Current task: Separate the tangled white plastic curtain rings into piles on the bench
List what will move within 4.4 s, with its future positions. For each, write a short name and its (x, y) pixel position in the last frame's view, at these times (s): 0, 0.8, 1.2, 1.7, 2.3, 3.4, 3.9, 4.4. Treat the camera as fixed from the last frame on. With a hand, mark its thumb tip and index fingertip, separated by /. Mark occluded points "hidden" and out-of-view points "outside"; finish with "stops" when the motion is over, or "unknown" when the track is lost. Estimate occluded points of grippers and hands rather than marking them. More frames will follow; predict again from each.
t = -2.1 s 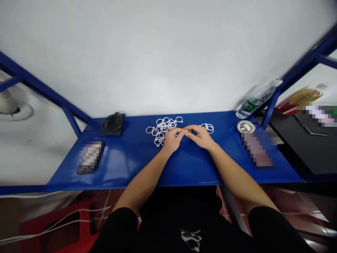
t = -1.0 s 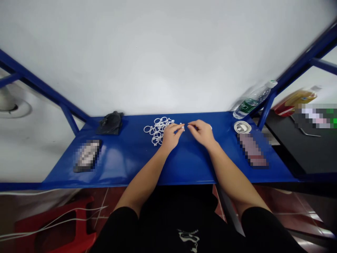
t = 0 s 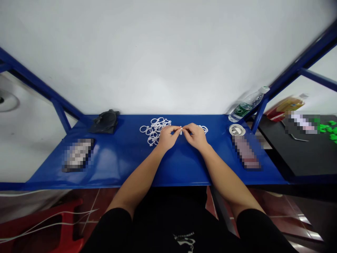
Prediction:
white plastic curtain ring: (181, 131) (199, 127) hidden hidden hidden hidden hidden hidden
white plastic curtain ring: hidden (169, 122) (171, 125) (183, 129) (181, 133) hidden hidden hidden
white plastic curtain ring: hidden hidden hidden hidden hidden (173, 126) (180, 130) (181, 133)
left hand: (180, 129)/(182, 129) (170, 127)/(171, 128) (173, 129)/(173, 131) (180, 134)/(183, 133) (181, 129)/(181, 130) (175, 128)/(176, 131) (181, 133)/(181, 128) (180, 129)/(180, 131)
right hand: (184, 129)/(182, 130) (197, 123)/(198, 125) (200, 120)/(200, 121) (185, 128)/(182, 124) (182, 130)/(180, 131) (181, 130)/(180, 126) (183, 129)/(180, 129) (183, 129)/(181, 130)

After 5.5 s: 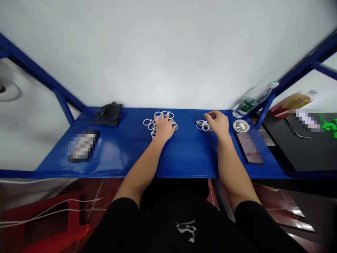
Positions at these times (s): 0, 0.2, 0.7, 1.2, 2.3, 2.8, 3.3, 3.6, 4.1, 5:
white plastic curtain ring: (175, 127) (176, 128) (180, 119) (188, 122) hidden hidden hidden hidden hidden hidden
white plastic curtain ring: hidden hidden hidden hidden (177, 127) (186, 124) (188, 126) (191, 130) (190, 124) hidden
left hand: (176, 126)/(175, 124) (174, 124)/(175, 125) (180, 123)/(181, 124) (185, 125)/(185, 121) (180, 128)/(181, 128) (186, 123)/(185, 123) (189, 128)/(188, 129) (189, 127)/(188, 129) (189, 127)/(191, 122) (185, 129)/(184, 125)
right hand: (206, 114)/(207, 116) (198, 117)/(199, 118) (185, 125)/(183, 121) (190, 119)/(191, 124) (208, 112)/(206, 113) (187, 124)/(185, 125) (188, 123)/(186, 124) (188, 122)/(186, 121) (190, 121)/(188, 122) (190, 123)/(191, 122)

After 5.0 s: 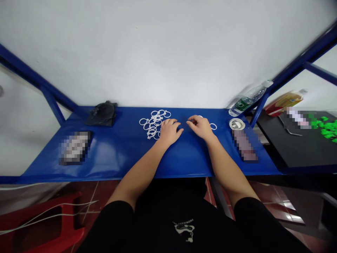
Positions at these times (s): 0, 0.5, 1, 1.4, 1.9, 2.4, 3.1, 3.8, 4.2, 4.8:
white plastic curtain ring: hidden (180, 129) (184, 119) (186, 120) (185, 117) (184, 118) (180, 120) (205, 119) hidden hidden
left hand: (182, 129)/(181, 124) (177, 129)/(182, 127) (176, 119)/(179, 118) (181, 123)/(182, 123) (182, 122)/(182, 122) (182, 124)/(182, 125) (183, 125)/(184, 126) (172, 123)/(168, 117) (171, 120)/(170, 118) (182, 123)/(183, 117)
right hand: (188, 122)/(188, 121) (182, 132)/(179, 129) (185, 122)/(185, 124) (186, 118)/(187, 125) (184, 122)/(185, 123) (182, 122)/(184, 125) (183, 123)/(183, 123) (206, 119)/(202, 118) (209, 117)/(205, 113) (185, 123)/(183, 122)

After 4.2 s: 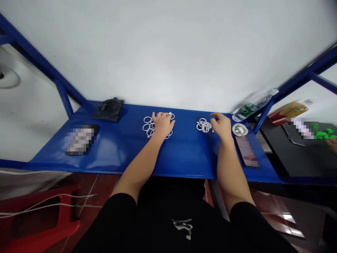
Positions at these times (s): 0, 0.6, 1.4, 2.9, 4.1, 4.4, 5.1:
white plastic curtain ring: hidden (186, 121) (185, 127) (215, 119) hidden hidden hidden
white plastic curtain ring: (171, 116) (171, 116) (171, 116) (180, 124) (185, 128) (186, 129) (187, 125)
left hand: (174, 120)/(174, 118) (185, 123)/(186, 118) (185, 123)/(186, 125) (182, 127)/(181, 130) (183, 131)/(189, 123) (185, 131)/(188, 122) (187, 128)/(186, 122)
right hand: (212, 119)/(209, 115) (188, 124)/(186, 122) (188, 125)/(187, 126) (220, 116)/(217, 116) (189, 128)/(185, 124) (187, 128)/(186, 128) (191, 122)/(189, 123)

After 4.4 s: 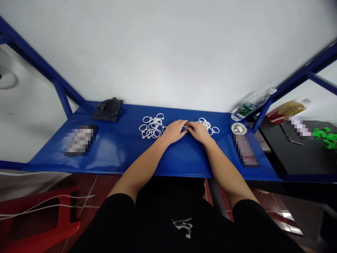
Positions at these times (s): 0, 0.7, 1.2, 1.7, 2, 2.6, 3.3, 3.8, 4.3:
white plastic curtain ring: (185, 129) (186, 125) (215, 113) (211, 119) hidden hidden hidden hidden hidden
white plastic curtain ring: (160, 116) (160, 116) (160, 116) (165, 118) (182, 124) (183, 124) (184, 120) (211, 123) hidden
left hand: (185, 131)/(188, 122) (186, 128)/(186, 121) (174, 122)/(170, 119) (175, 124)/(174, 119) (180, 124)/(184, 122) (183, 124)/(184, 123) (183, 123)/(188, 121) (160, 118)/(157, 117) (168, 116)/(169, 114)
right hand: (187, 128)/(185, 127) (190, 122)/(189, 123) (217, 114)/(217, 114) (204, 115)/(208, 115) (184, 127)/(182, 121) (185, 125)/(182, 124) (186, 123)/(184, 121) (211, 120)/(210, 120) (190, 123)/(188, 121)

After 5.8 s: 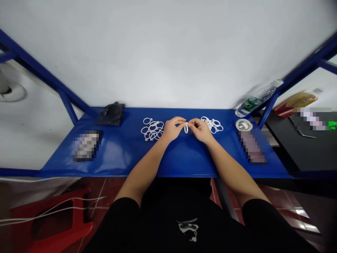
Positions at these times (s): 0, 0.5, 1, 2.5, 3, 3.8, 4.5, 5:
white plastic curtain ring: (186, 129) (187, 127) (198, 118) (216, 118) stops
white plastic curtain ring: hidden hidden hidden hidden (164, 122) (176, 122) (189, 123) (191, 121)
left hand: (187, 123)/(185, 121) (186, 122)/(185, 120) (181, 120)/(182, 119) (169, 123)/(165, 120) (168, 124)/(167, 123) (183, 122)/(180, 115) (186, 123)/(186, 124) (187, 125)/(189, 124)
right hand: (187, 124)/(188, 125) (188, 122)/(187, 124) (197, 118)/(197, 119) (182, 134)/(180, 131) (182, 134)/(180, 132) (183, 131)/(181, 126) (192, 122)/(190, 120) (192, 121)/(191, 118)

